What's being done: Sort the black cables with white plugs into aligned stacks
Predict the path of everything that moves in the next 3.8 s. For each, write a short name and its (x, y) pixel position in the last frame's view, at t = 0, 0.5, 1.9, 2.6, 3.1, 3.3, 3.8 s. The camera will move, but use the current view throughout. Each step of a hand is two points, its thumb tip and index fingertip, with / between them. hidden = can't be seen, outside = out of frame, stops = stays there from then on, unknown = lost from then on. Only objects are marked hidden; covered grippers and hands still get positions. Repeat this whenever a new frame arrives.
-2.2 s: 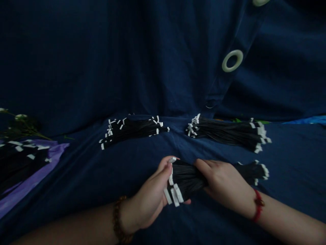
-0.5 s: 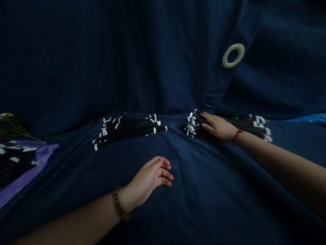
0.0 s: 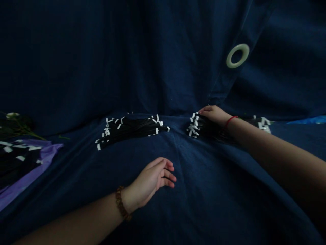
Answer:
left hand: (167, 160)/(172, 166) (167, 161)/(172, 166) (168, 163)/(172, 167) (172, 166)/(174, 169) (130, 139)/(126, 128) (131, 137)/(128, 131) (133, 141)/(131, 140)
right hand: (198, 112)/(198, 115) (219, 128)/(213, 125) (239, 137)/(243, 123) (272, 158)/(277, 161) (265, 155)/(271, 161) (261, 152)/(267, 159) (220, 170)/(219, 167)

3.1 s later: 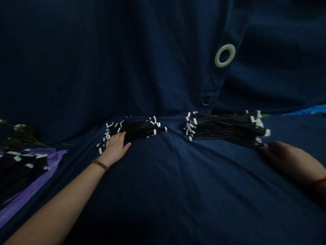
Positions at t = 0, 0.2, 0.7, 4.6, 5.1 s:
left hand: (129, 142)/(125, 131) (131, 140)/(128, 134) (133, 143)/(131, 142) unknown
right hand: (260, 148)/(267, 154) (256, 145)/(262, 152) (214, 165)/(214, 163) unknown

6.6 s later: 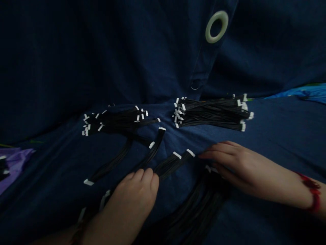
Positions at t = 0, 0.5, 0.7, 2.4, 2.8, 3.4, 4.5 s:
bundle of black cables with white plugs: (186, 219) (188, 221) (188, 221) (177, 217) stops
black cable with white plugs: (135, 186) (135, 186) (135, 186) (167, 204) hidden hidden hidden
black cable with white plugs: (151, 180) (172, 211) hidden hidden hidden hidden hidden
left hand: (141, 188)/(153, 184) (159, 227)/(169, 228) (162, 227)/(170, 225) (161, 226)/(162, 221) (164, 203)/(171, 210) (169, 204)/(181, 207) (165, 210)/(173, 213)
right hand: (216, 165)/(200, 161) (215, 181)/(197, 178) (215, 182)/(197, 174) unknown

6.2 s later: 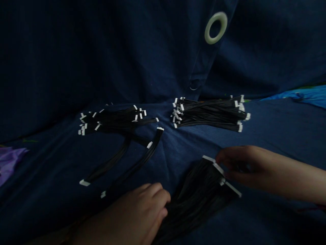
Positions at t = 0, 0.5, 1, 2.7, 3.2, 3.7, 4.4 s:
bundle of black cables with white plugs: (174, 215) (174, 215) (172, 215) (174, 214) (217, 115) (214, 108) hidden
black cable with white plugs: (137, 167) (137, 167) (137, 167) (137, 167) (137, 167) (137, 167) (156, 181)
left hand: (158, 210)/(170, 210) (160, 219)/(166, 216) (144, 210)/(164, 210) unknown
right hand: (222, 173)/(214, 170) (217, 190)/(209, 173) (214, 175)/(207, 155) (165, 230)/(162, 194) (210, 119)/(213, 117) (202, 113)/(207, 105) (168, 193)/(157, 173)

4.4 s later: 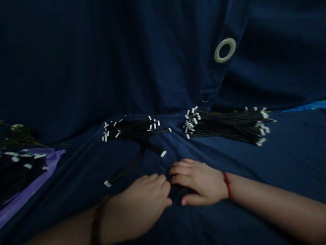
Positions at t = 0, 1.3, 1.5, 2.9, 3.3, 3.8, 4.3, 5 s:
bundle of black cables with white plugs: hidden (170, 188) (174, 194) (171, 194) (170, 195) (165, 196) (169, 194) (167, 196)
black cable with white plugs: (140, 156) (140, 156) (140, 156) (162, 181) hidden hidden hidden hidden
left hand: (166, 193)/(166, 194) (159, 179)/(165, 169) (160, 191)/(165, 190) (153, 187)/(155, 189) (157, 213)/(159, 213) (141, 145)/(142, 136) (141, 145)/(141, 146) (163, 178)/(160, 163)
right hand: (183, 202)/(171, 180) (201, 168)/(194, 168) (200, 141)/(196, 145) (198, 164)/(191, 156) (202, 164)/(197, 165) (193, 177)/(186, 180) (202, 147)/(198, 149) (178, 212)/(169, 185)

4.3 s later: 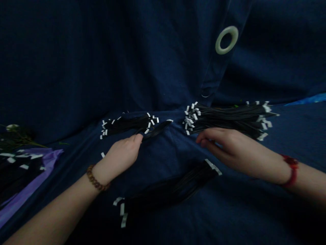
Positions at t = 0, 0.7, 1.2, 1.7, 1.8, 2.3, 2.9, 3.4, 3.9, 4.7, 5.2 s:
bundle of black cables with white plugs: (169, 193) (167, 194) (167, 194) (165, 192) (165, 193) (164, 193) (174, 187) (175, 195) (178, 192) (231, 129) (231, 126)
black cable with white plugs: (126, 141) (126, 141) (128, 146) (154, 184) hidden hidden hidden hidden hidden hidden hidden
black cable with white plugs: hidden hidden hidden (137, 137) (137, 137) (139, 140) (166, 175) hidden hidden hidden hidden
left hand: (139, 143)/(140, 143) (162, 176)/(159, 161) (127, 149)/(128, 150) (138, 192)/(155, 184) (151, 174)/(157, 172) (134, 140)/(134, 140) (160, 187)/(164, 188) (163, 204)/(168, 197) (157, 195)/(167, 194) (191, 223)/(197, 205) (190, 223)/(196, 206)
right hand: (203, 143)/(198, 145) (179, 209)/(169, 182) (179, 213)/(168, 179) (193, 168)/(184, 165) (195, 174)/(189, 171) (195, 171)/(190, 172) (213, 163)/(215, 164) (178, 209)/(176, 185) (187, 189)/(179, 183) (216, 134)/(223, 129) (214, 131)/(223, 128)

